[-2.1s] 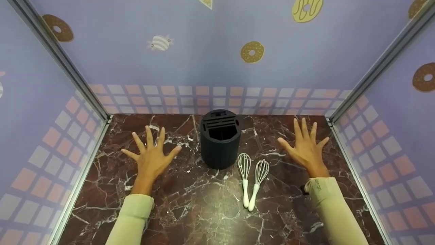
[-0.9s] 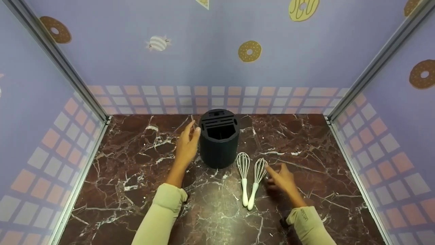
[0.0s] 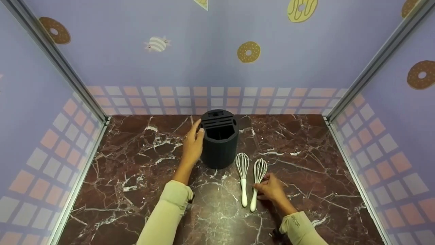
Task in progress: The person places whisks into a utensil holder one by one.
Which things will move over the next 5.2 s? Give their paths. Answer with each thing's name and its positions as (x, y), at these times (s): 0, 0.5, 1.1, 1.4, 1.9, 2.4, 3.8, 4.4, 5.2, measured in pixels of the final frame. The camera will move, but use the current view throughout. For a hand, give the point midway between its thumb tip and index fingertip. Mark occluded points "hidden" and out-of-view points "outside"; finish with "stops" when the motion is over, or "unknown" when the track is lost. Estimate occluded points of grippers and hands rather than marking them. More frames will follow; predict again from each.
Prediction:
white wire whisk: (257, 184) (258, 181) (258, 156) (255, 138) (242, 117) (230, 109) (215, 127) (216, 133) (214, 135)
right hand: (255, 179) (257, 175) (257, 149) (253, 133) (242, 111) (229, 104) (214, 122) (214, 129) (246, 115)

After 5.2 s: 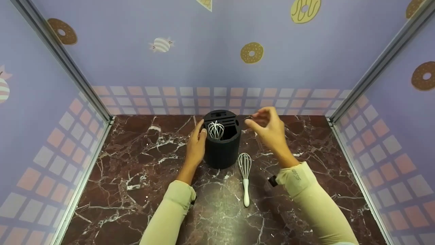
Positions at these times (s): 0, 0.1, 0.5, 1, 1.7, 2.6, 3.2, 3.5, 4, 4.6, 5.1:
white wire whisk: (245, 180) (245, 180) (245, 180) (245, 180) (245, 180) (246, 179) (248, 170) (251, 156) (251, 128) (244, 109) (235, 114)
right hand: (249, 115) (255, 115) (265, 128) (254, 150) (245, 168) (243, 176) (246, 165) (248, 151) (249, 124) (242, 103) (234, 109)

